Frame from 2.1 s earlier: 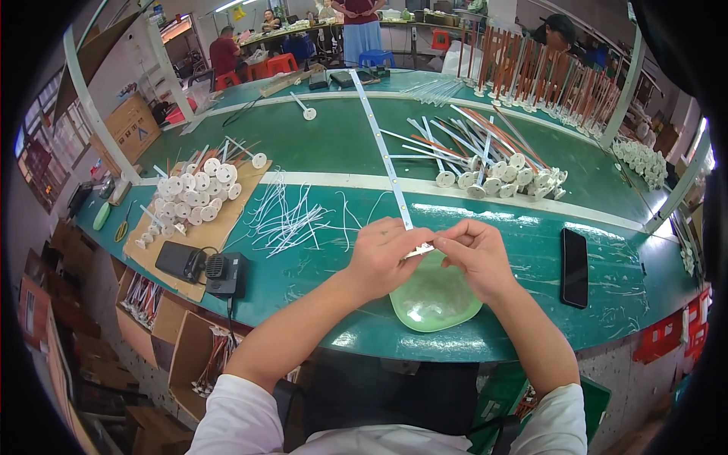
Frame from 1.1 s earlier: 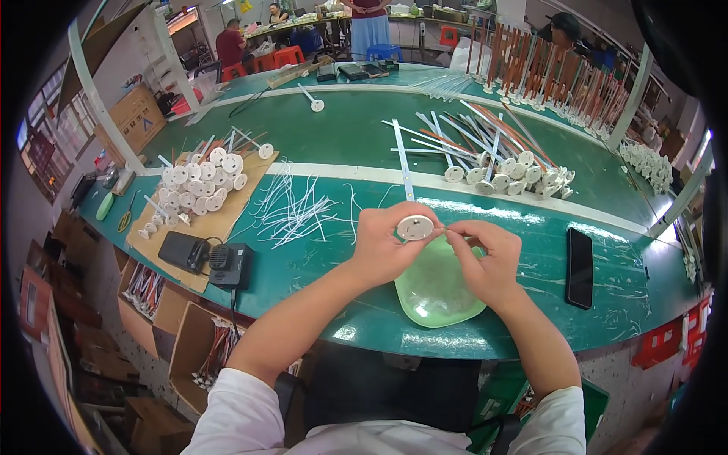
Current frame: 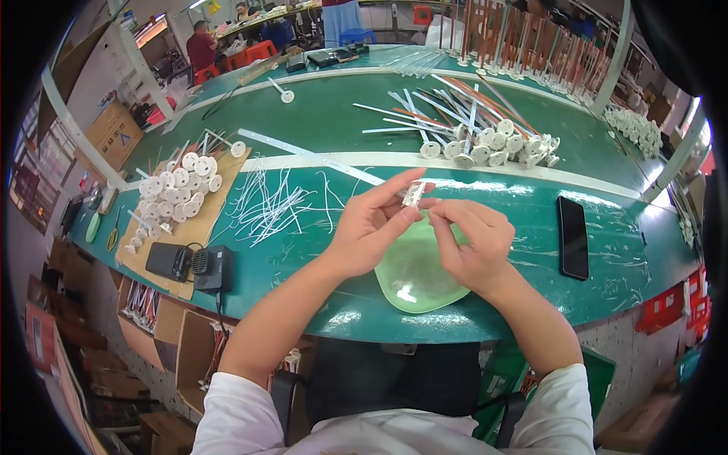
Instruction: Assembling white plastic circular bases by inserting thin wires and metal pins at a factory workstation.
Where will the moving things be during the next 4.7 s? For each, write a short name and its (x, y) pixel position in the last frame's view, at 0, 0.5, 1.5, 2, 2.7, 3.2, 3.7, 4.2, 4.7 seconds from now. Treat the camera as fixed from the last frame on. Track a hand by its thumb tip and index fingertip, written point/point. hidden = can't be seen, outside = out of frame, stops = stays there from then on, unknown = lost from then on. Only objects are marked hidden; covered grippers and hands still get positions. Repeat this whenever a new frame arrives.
LED strip with white round base: (336, 166) (328, 176) (172, 114) (179, 167) hidden hidden hidden hidden hidden
LED strip with white round base: hidden hidden hidden hidden hidden hidden (493, 126) (419, 125) (417, 152)
left hand: (415, 209)/(425, 167) (417, 224)/(430, 188) (173, 132)/(177, 131) (184, 172)/(185, 163) (375, 171)/(367, 176) (390, 183)/(382, 187) (387, 182)/(378, 188) (422, 212)/(420, 163) (418, 219)/(429, 188)
right hand: (440, 214)/(441, 210) (439, 220)/(435, 215) (430, 207)/(433, 204) (429, 216)/(432, 217) (442, 208)/(443, 207) (462, 183)/(464, 178) (498, 143)/(489, 129) (448, 192)/(446, 170) (440, 208)/(434, 197)

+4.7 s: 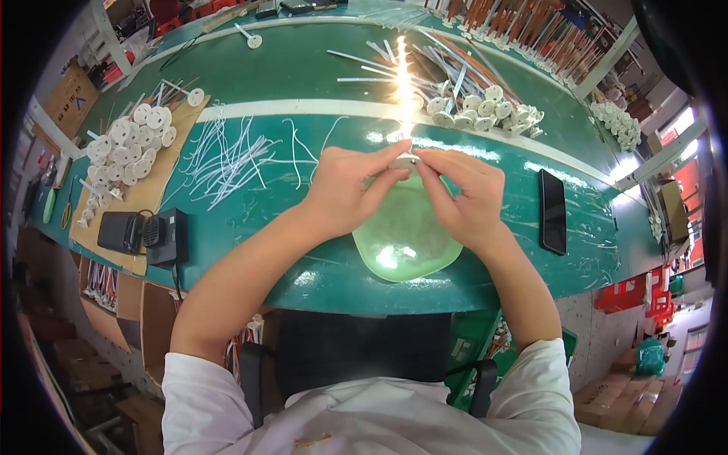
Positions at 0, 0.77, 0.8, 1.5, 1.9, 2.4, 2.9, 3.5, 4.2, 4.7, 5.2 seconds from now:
LED strip with white round base: (405, 100) (352, 116) (351, 116) (346, 120) (348, 120) (353, 118) (361, 119) (338, 132) (318, 104) (347, 76) (230, 92)
left hand: (399, 175)/(416, 141) (403, 165)/(403, 148) (402, 165)/(402, 148) (402, 165)/(400, 148) (404, 168)/(403, 147) (405, 169)/(402, 143) (406, 167)/(415, 129) (412, 176)/(425, 130) (379, 146)/(386, 124) (361, 239)/(394, 202) (111, 182)/(112, 174)
right hand: (427, 166)/(423, 152) (410, 207)/(410, 200) (410, 208)/(410, 202) (405, 238)/(402, 228) (415, 193)/(413, 188) (421, 164)/(415, 158) (428, 168)/(426, 160) (430, 172)/(432, 167) (457, 179)/(460, 178) (370, 98)/(351, 106) (239, 103)/(240, 125)

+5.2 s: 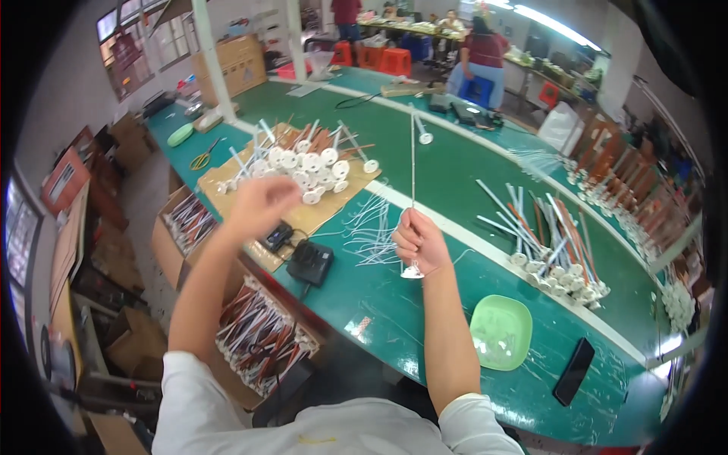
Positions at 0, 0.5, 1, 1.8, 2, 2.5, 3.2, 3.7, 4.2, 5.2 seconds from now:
LED strip with white round base: (413, 196) (414, 197) (415, 198) (407, 204) (423, 190) (467, 181) (506, 219) (526, 227) (462, 234) (446, 224)
bunch of white and orange LED strips with round bases: (303, 154) (305, 148) (320, 131) (291, 120) (300, 108) (430, 198) (397, 232) (397, 242) (406, 242) (409, 246)
left hand: (298, 198)/(297, 190) (326, 149)/(302, 141) (318, 152)/(306, 144) (309, 138)/(319, 127) (320, 128)/(337, 109) (442, 223)/(459, 183) (418, 240)/(420, 242) (415, 244)/(418, 251) (415, 233)/(416, 241) (425, 267)/(407, 262)
right hand: (415, 207)/(410, 224) (415, 209)/(411, 224) (409, 207)/(406, 218) (402, 209)/(400, 221) (411, 197)/(410, 209) (432, 198)/(440, 177) (513, 191)/(498, 203) (534, 197)/(523, 202) (430, 243)/(453, 253) (416, 258)/(416, 242)

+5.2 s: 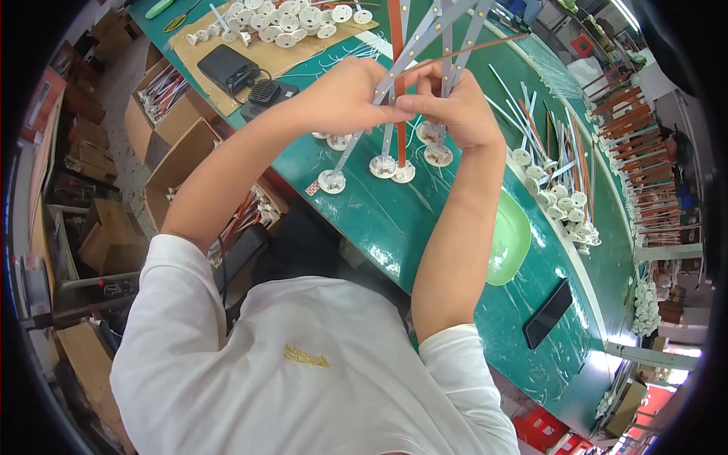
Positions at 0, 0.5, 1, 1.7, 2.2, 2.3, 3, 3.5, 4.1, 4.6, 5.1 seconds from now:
LED strip with white round base: (448, 71) (464, 81) (464, 86) (462, 84) (454, 58) (455, 51) hidden hidden hidden hidden hidden
bunch of white and orange LED strips with round bases: (395, 85) (394, 89) (393, 93) (393, 91) (403, 88) (401, 79) (440, 62) (450, 66) (455, 68) (432, 53) (419, 37)
pair of white LED strips with round bases: hidden hidden hidden hidden hidden hidden outside outside outside outside (383, 25)
left hand: (411, 118)/(389, 110) (400, 129)/(387, 116) (400, 120)/(388, 110) (400, 116)/(395, 105) (402, 132)/(397, 106) (384, 117)/(381, 91) (344, 44)/(343, 31) (335, 27)/(340, 8) outside outside (254, 32)/(298, 31)
right hand: (402, 102)/(405, 85) (419, 104)/(427, 96) (418, 100)/(426, 92) (417, 98)/(425, 90) (395, 101)/(405, 77) (394, 92)/(402, 75) (425, 37)/(413, 63) (433, 41)/(431, 58) (433, 43)/(427, 62) (407, 32)/(405, 56) outside/(387, 1)

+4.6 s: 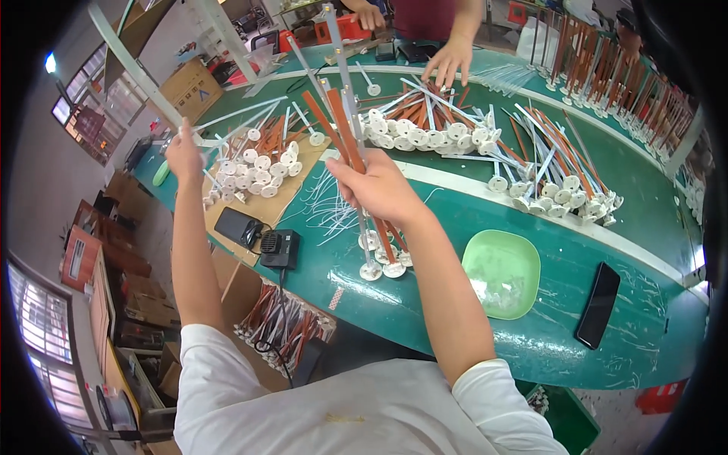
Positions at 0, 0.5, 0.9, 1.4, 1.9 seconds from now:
bunch of white and orange LED strips with round bases: (358, 165) (333, 169) (326, 199) (335, 230) (307, 205)
pair of white LED strips with round bases: (230, 123) (314, 164) (305, 146) (309, 185) hidden
left hand: (188, 120)/(195, 136) (234, 213)/(262, 200) (316, 239)/(301, 194) (360, 267)/(351, 234) (346, 233)/(327, 188)
right hand: (329, 163)/(342, 178) (282, 171)/(300, 151) (296, 188)/(306, 202) (325, 240)/(336, 234) (277, 199)/(295, 161)

